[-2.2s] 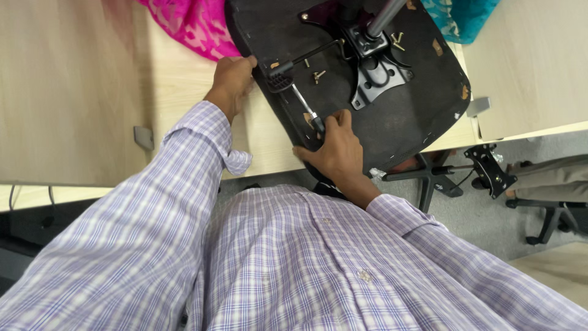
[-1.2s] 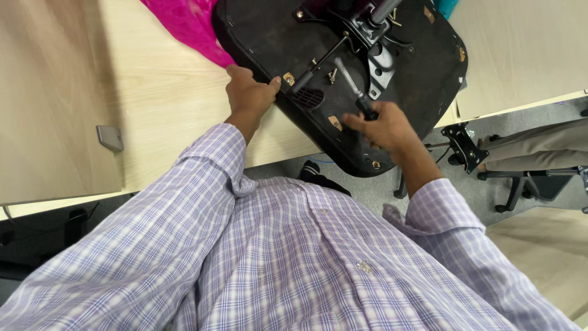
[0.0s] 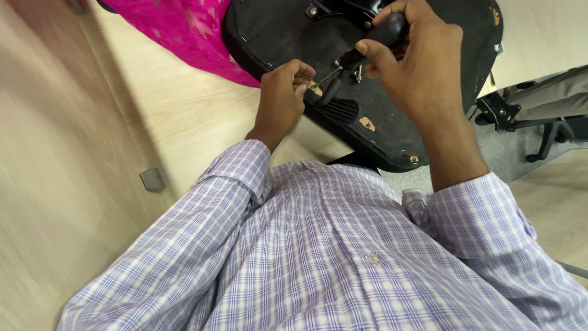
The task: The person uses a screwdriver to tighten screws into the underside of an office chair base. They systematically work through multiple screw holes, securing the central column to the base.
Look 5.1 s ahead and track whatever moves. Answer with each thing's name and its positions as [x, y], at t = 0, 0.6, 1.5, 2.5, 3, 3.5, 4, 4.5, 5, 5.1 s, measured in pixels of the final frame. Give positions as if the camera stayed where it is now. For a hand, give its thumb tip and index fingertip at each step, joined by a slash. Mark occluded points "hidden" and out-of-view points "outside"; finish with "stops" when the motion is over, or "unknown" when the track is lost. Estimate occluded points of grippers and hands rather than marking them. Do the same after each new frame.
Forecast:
small metal screw: [314, 87] [315, 89] [328, 93] [328, 87] [327, 87] [326, 87] [331, 85] [328, 94] [322, 88] [322, 89]
left hand: [308, 83]/[312, 74] [311, 85]/[316, 78] [322, 97]/[325, 85] [326, 83]/[329, 77] [326, 83]/[334, 75] [319, 77]/[330, 76] [326, 77]/[331, 74] [329, 91]/[341, 77] [327, 85]/[340, 73] [324, 83]/[336, 77]
right hand: [366, 41]/[378, 21] [362, 42]/[386, 26] [365, 49]/[371, 39] outside/[389, 42] outside/[383, 27] outside/[408, 28] outside/[392, 40] outside/[416, 40] outside/[394, 55] outside/[391, 53]

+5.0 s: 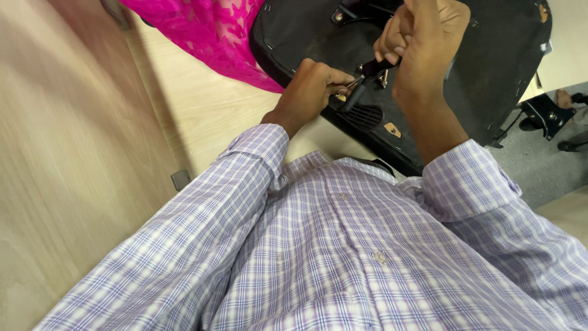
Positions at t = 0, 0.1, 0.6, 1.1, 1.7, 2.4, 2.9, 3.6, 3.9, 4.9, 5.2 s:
black-handled screwdriver: [375, 66] [375, 66] [383, 66] [378, 62] [374, 62] [384, 49] [388, 50] [385, 59] [382, 60] [387, 45] [388, 50]
small metal screw: [341, 93] [341, 94] [346, 94] [344, 98] [345, 93] [347, 100] [347, 100] [347, 100] [351, 96] [354, 90] [353, 90]
left hand: [347, 90]/[358, 78] [344, 89]/[355, 82] [350, 88]/[357, 80] [348, 97]/[353, 91] [345, 93]/[350, 86] [353, 88]/[348, 87] [361, 87]/[359, 79] [361, 83]/[360, 77] [359, 88]/[362, 78] [354, 87]/[359, 79] [357, 85]/[357, 74]
right hand: outside/[409, 52] outside/[406, 51] outside/[421, 46] outside/[394, 31] [359, 5]/[394, 46] outside/[415, 27] [391, 19]/[378, 15] [387, 44]/[386, 14] [381, 51]/[375, 25] [392, 35]/[383, 9] [391, 39]/[392, 6]

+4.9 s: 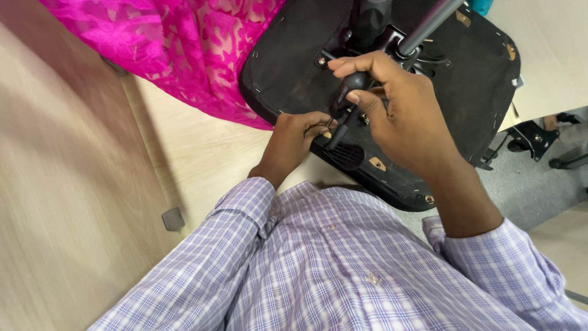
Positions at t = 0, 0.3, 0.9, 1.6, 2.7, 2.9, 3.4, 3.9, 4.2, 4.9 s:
black-handled screwdriver: [345, 100] [347, 105] [359, 114] [354, 108] [356, 109] [358, 107] [356, 107] [358, 107] [354, 110] [352, 107]
left hand: [327, 126]/[332, 119] [330, 124]/[330, 114] [332, 139]/[337, 129] [335, 142]/[331, 126] [335, 137]/[321, 130] [328, 131]/[330, 116] [334, 134]/[322, 121] [332, 139]/[321, 131] [328, 140]/[320, 128] [326, 141]/[319, 126]
right hand: [349, 91]/[338, 70] [348, 95]/[345, 68] [362, 90]/[348, 65] [361, 93]/[363, 63] [358, 89]/[357, 70] [361, 87]/[359, 69] [364, 86]/[362, 68] [366, 86]/[365, 71] [364, 88]/[360, 74] [360, 83]/[361, 71]

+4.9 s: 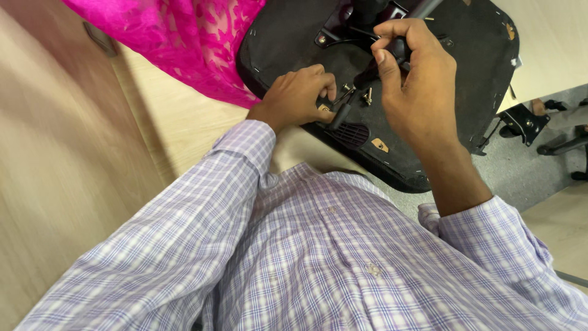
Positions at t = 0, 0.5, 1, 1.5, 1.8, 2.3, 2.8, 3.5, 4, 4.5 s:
left hand: [331, 116]/[325, 99] [347, 102]/[347, 92] [332, 118]/[335, 105] [337, 113]/[330, 100] [334, 112]/[336, 95] [330, 115]/[326, 101] [328, 109]/[320, 102] [323, 115]/[323, 101] [337, 107]/[325, 104] [336, 115]/[323, 109]
right hand: [379, 48]/[381, 34] [376, 47]/[377, 34] [380, 52]/[384, 37] [370, 58]/[374, 43] [387, 41]/[391, 30] [379, 47]/[386, 33] [383, 47]/[385, 37] [383, 46]/[385, 37] [379, 45]/[383, 36] [377, 47]/[382, 36]

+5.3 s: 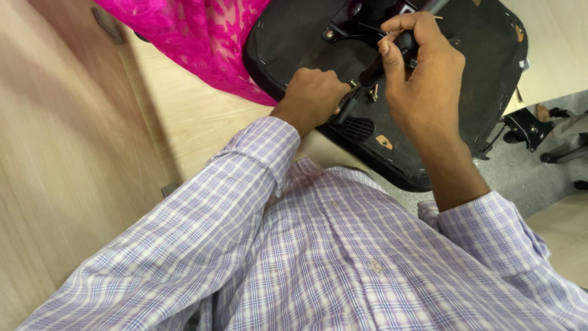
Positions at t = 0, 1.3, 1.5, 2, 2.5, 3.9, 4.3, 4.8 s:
black-handled screwdriver: [374, 72] [380, 71] [384, 70] [385, 72] [387, 72] [385, 69] [385, 70] [381, 72]
left hand: [339, 105]/[338, 97] [334, 116]/[324, 105] [334, 111]/[334, 101] [339, 110]/[333, 96] [342, 121]/[339, 106] [345, 111]/[331, 99] [344, 113]/[339, 101] [334, 117]/[323, 109]
right hand: [386, 42]/[389, 33] [397, 41]/[399, 33] [397, 44]/[400, 36] [399, 44]/[403, 38] [400, 40]/[403, 34] [397, 39]/[400, 32] stops

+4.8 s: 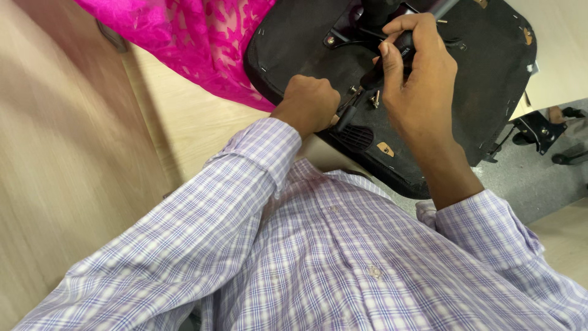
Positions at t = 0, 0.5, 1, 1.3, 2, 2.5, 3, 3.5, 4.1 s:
left hand: [333, 120]/[322, 112] [346, 112]/[320, 107] [344, 108]/[327, 110] [332, 119]/[321, 104] [348, 112]/[331, 109] [342, 120]/[338, 106] [345, 110]/[338, 101] [349, 108]/[335, 109] [344, 115]/[330, 112]
right hand: [387, 41]/[390, 35] [389, 41]/[392, 37] [390, 40]/[392, 35] [391, 42]/[393, 37] [390, 41]/[391, 36] [391, 38]/[393, 33] [391, 37]/[391, 32] [396, 34]/[399, 28] [396, 34]/[398, 28]

